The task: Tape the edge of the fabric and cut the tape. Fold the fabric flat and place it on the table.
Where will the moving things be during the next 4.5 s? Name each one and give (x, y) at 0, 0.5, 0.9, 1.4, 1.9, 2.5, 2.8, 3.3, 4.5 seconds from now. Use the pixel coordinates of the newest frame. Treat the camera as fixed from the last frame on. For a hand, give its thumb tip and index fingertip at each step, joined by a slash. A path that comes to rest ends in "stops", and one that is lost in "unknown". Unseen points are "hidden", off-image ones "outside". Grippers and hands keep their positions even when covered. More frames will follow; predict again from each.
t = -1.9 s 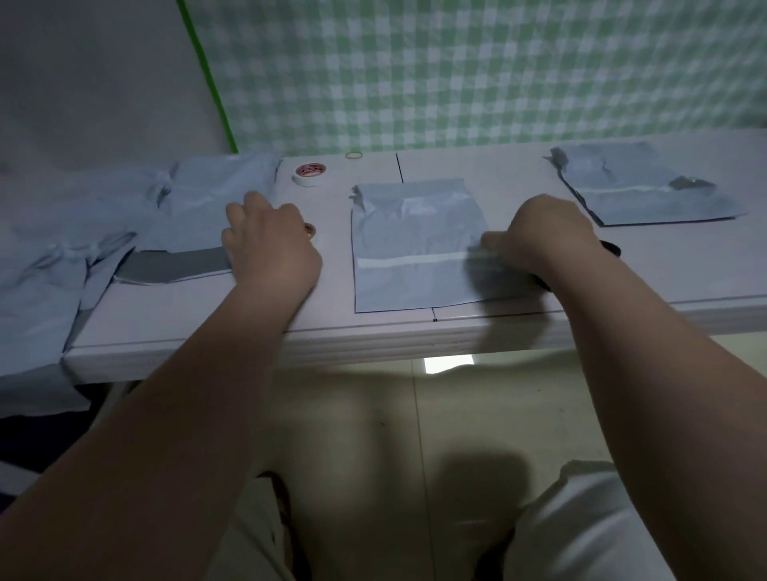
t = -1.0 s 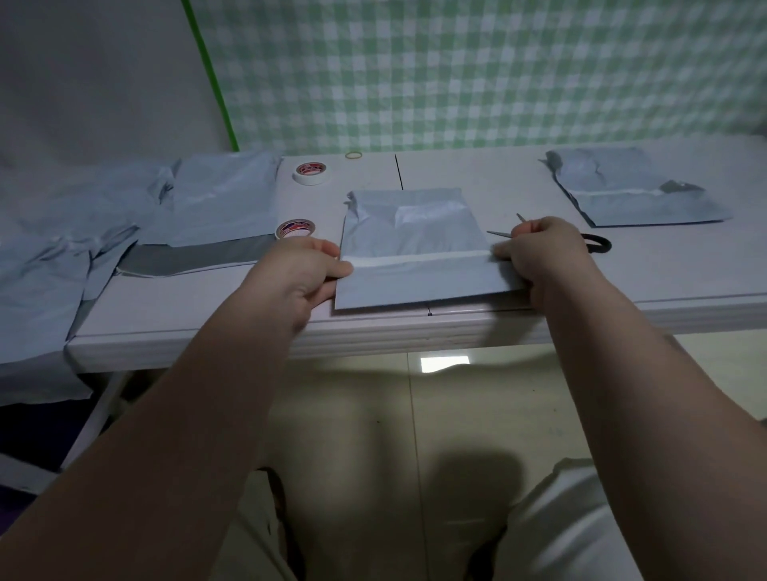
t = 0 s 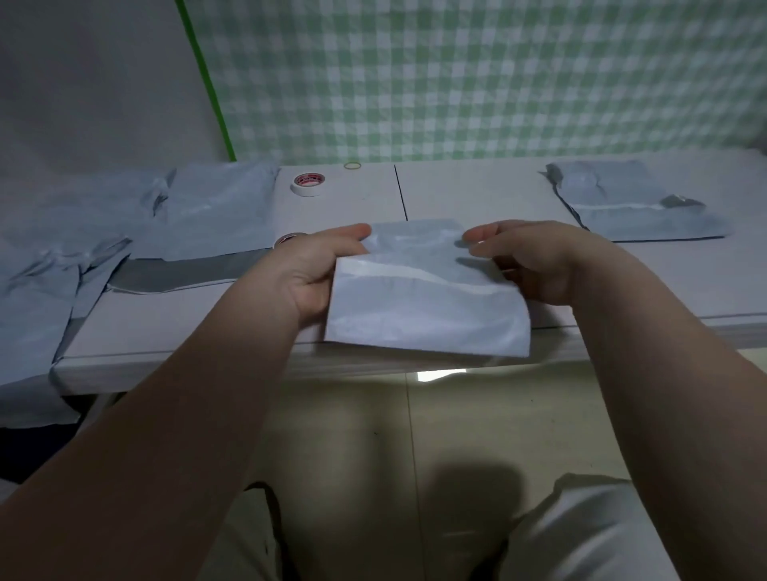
grey plastic mailer bag with white tape strip: (425, 287) (540, 223) (661, 225) (650, 229) (639, 232) (635, 207) (648, 195) stops
grey plastic mailer bag with dark flap: (211, 222) (211, 222) (211, 222) (211, 222) (211, 222) (211, 222) (211, 222) (211, 222) (304, 292)
left hand: (372, 261)/(378, 233) (490, 206)/(503, 164) (622, 213)/(619, 178) (606, 207)/(614, 193) (627, 226)/(609, 195) (618, 206)/(603, 184) (539, 179)/(554, 187) (260, 217)/(269, 204) (256, 230)/(255, 238)
right hand: (464, 257)/(454, 244) (577, 199)/(547, 161) (690, 202)/(662, 175) (673, 201)/(660, 195) (643, 197)/(650, 193) (623, 186)/(635, 194) (611, 157)/(615, 180) (324, 214)/(323, 217) (351, 209)/(355, 206)

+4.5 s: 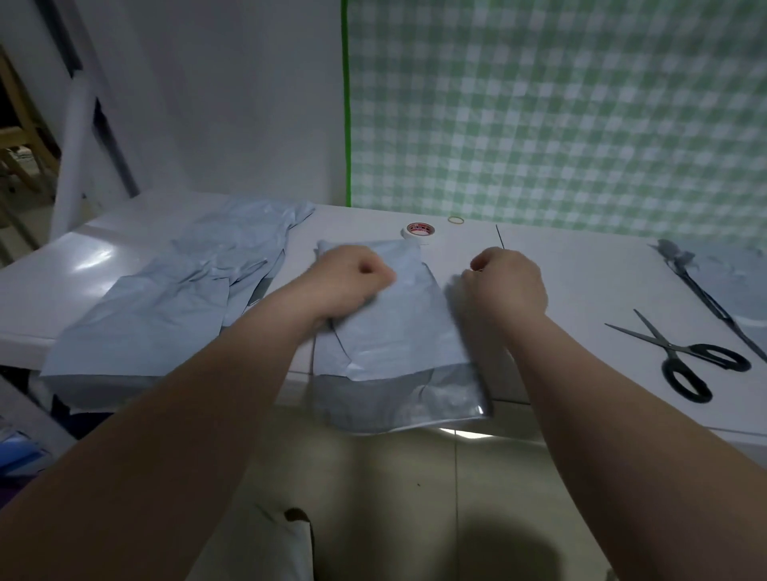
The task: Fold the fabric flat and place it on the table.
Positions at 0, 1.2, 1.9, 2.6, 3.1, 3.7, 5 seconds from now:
grey plastic mailer bag with dark flap: (389, 329) (481, 317) (489, 234) (526, 180) (508, 296) (515, 345) (514, 331)
left hand: (392, 274)/(387, 280) (486, 385)/(476, 348) (419, 202)/(435, 212) (476, 138)/(501, 124) (438, 320)/(440, 328) (486, 311)/(481, 318) (500, 314)/(507, 280)
right hand: (474, 266)/(473, 263) (504, 367)/(498, 352) (622, 200)/(607, 193) (633, 145)/(609, 130) (611, 323)/(588, 311) (560, 331)/(583, 361) (501, 308)/(495, 280)

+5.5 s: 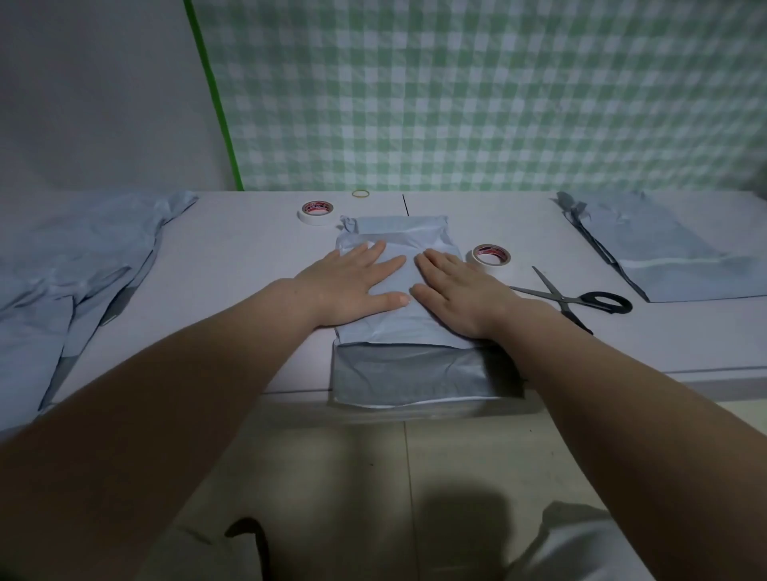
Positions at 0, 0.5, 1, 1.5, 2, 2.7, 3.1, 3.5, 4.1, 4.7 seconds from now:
left hand: (406, 297)/(403, 254) (378, 334)/(387, 290) (343, 450)/(362, 325) (329, 366)/(371, 337) (341, 312)/(320, 343) (325, 299)/(319, 321) (335, 322)/(348, 295) (329, 324)/(344, 289) (371, 337)/(370, 333) (365, 353)/(357, 341)
right hand: (415, 286)/(420, 255) (441, 312)/(438, 300) (444, 359)/(450, 334) (477, 418)/(457, 339) (501, 324)/(485, 323) (485, 303)/(487, 318) (473, 303)/(485, 282) (483, 309)/(450, 302) (466, 304)/(446, 297) (358, 306)/(366, 299)

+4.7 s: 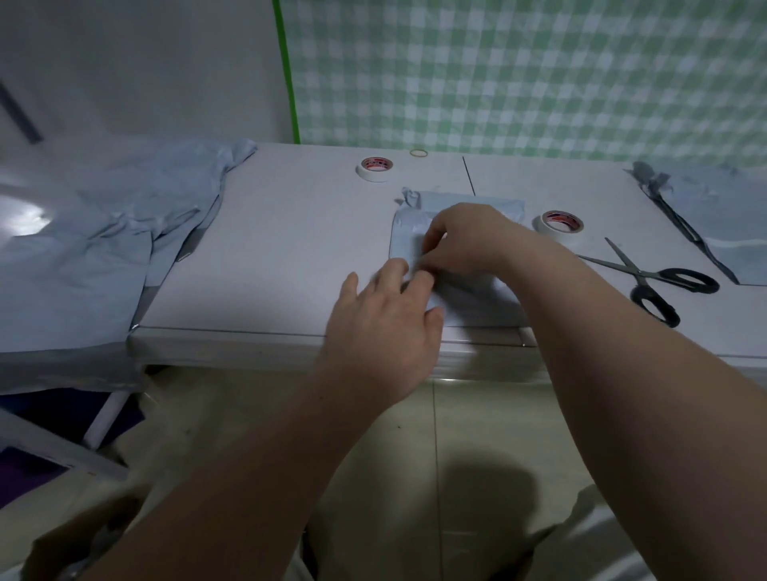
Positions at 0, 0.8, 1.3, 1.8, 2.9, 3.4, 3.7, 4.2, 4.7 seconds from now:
left hand: (430, 308)/(418, 298) (430, 285)/(427, 268) (434, 294)/(428, 262) (441, 300)/(439, 257) (450, 304)/(445, 256) (454, 304)/(441, 257) (451, 303)/(444, 260) (478, 362)/(477, 340) (394, 350)/(391, 329)
right hand: (422, 263)/(427, 258) (412, 262)/(428, 260) (440, 246)/(489, 259) (445, 241)/(479, 253) (464, 306)/(455, 309) (491, 380)/(495, 330) (514, 382)/(516, 345) (510, 386)/(511, 338) (526, 390)/(524, 349)

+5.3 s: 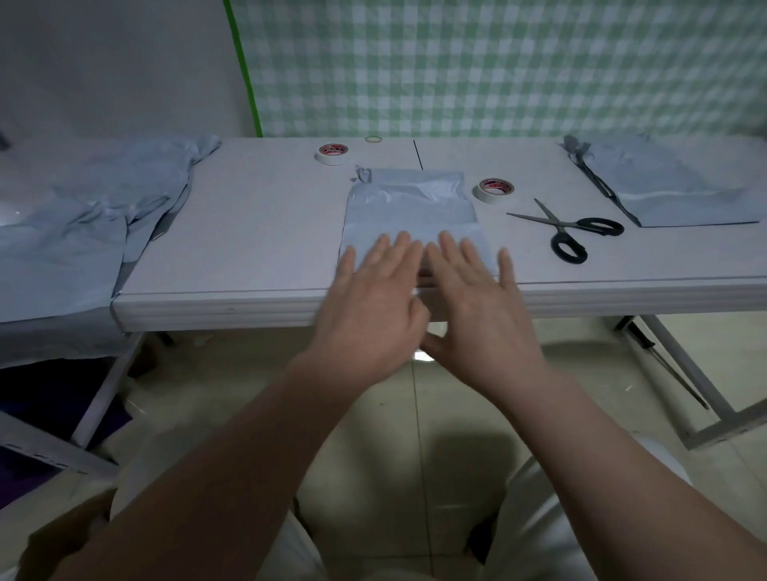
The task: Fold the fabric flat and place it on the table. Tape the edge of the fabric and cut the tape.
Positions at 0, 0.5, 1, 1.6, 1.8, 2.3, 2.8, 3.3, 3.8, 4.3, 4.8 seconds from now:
white tape roll with red core: (494, 190) (494, 190) (494, 190) (494, 190) (494, 190) (494, 190) (489, 188) (441, 196) (414, 219) (419, 231) (410, 224)
left hand: (413, 289)/(412, 236) (389, 295)/(398, 254) (407, 249)/(416, 224) (383, 256)/(359, 218) (381, 258)/(352, 219) (378, 259)/(349, 217) (377, 259)/(357, 208) (426, 190)/(432, 154) (395, 220)/(409, 206) (414, 224)/(413, 209) (415, 231)/(415, 209)
right hand: (411, 326)/(432, 242) (419, 319)/(453, 271) (427, 247)/(421, 226) (435, 251)/(457, 239) (435, 254)/(466, 233) (436, 256)/(475, 229) (496, 198)/(491, 201) (440, 171)/(431, 190) (431, 203)/(422, 215) (434, 202)/(407, 221) (434, 222)/(427, 229)

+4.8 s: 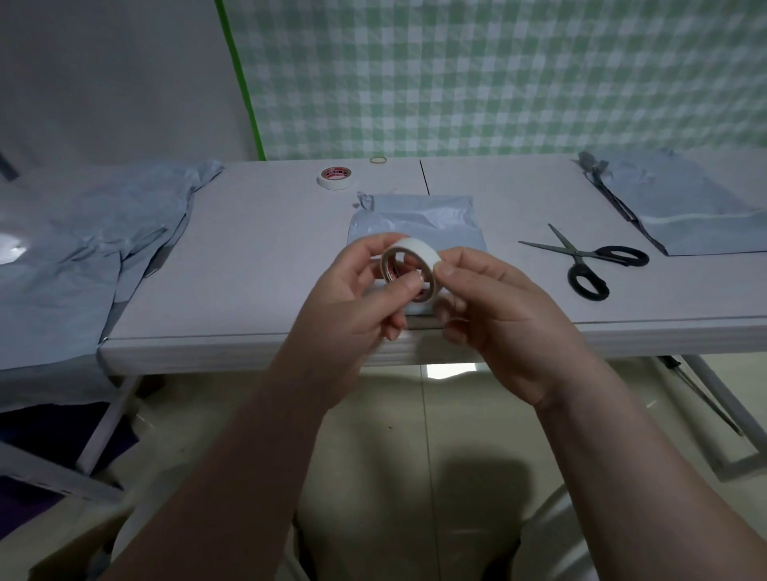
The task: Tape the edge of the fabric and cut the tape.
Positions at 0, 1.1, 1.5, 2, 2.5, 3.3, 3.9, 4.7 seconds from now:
white tape roll with red core: (411, 270) (431, 293) (431, 292) (439, 282) (445, 286) (431, 256) (418, 183) (405, 234)
left hand: (416, 279)/(416, 253) (421, 277)/(431, 290) (413, 272)/(429, 288) (401, 265)/(416, 251) (405, 266)/(401, 284) (393, 250)/(398, 264) (343, 189)/(341, 198) (349, 241)/(351, 243)
right hand: (436, 271)/(429, 280) (451, 310)/(431, 326) (454, 305)/(425, 322) (430, 290)/(410, 268) (425, 288)/(427, 288) (408, 251)/(420, 268) (391, 189)/(426, 197) (384, 221)/(414, 232)

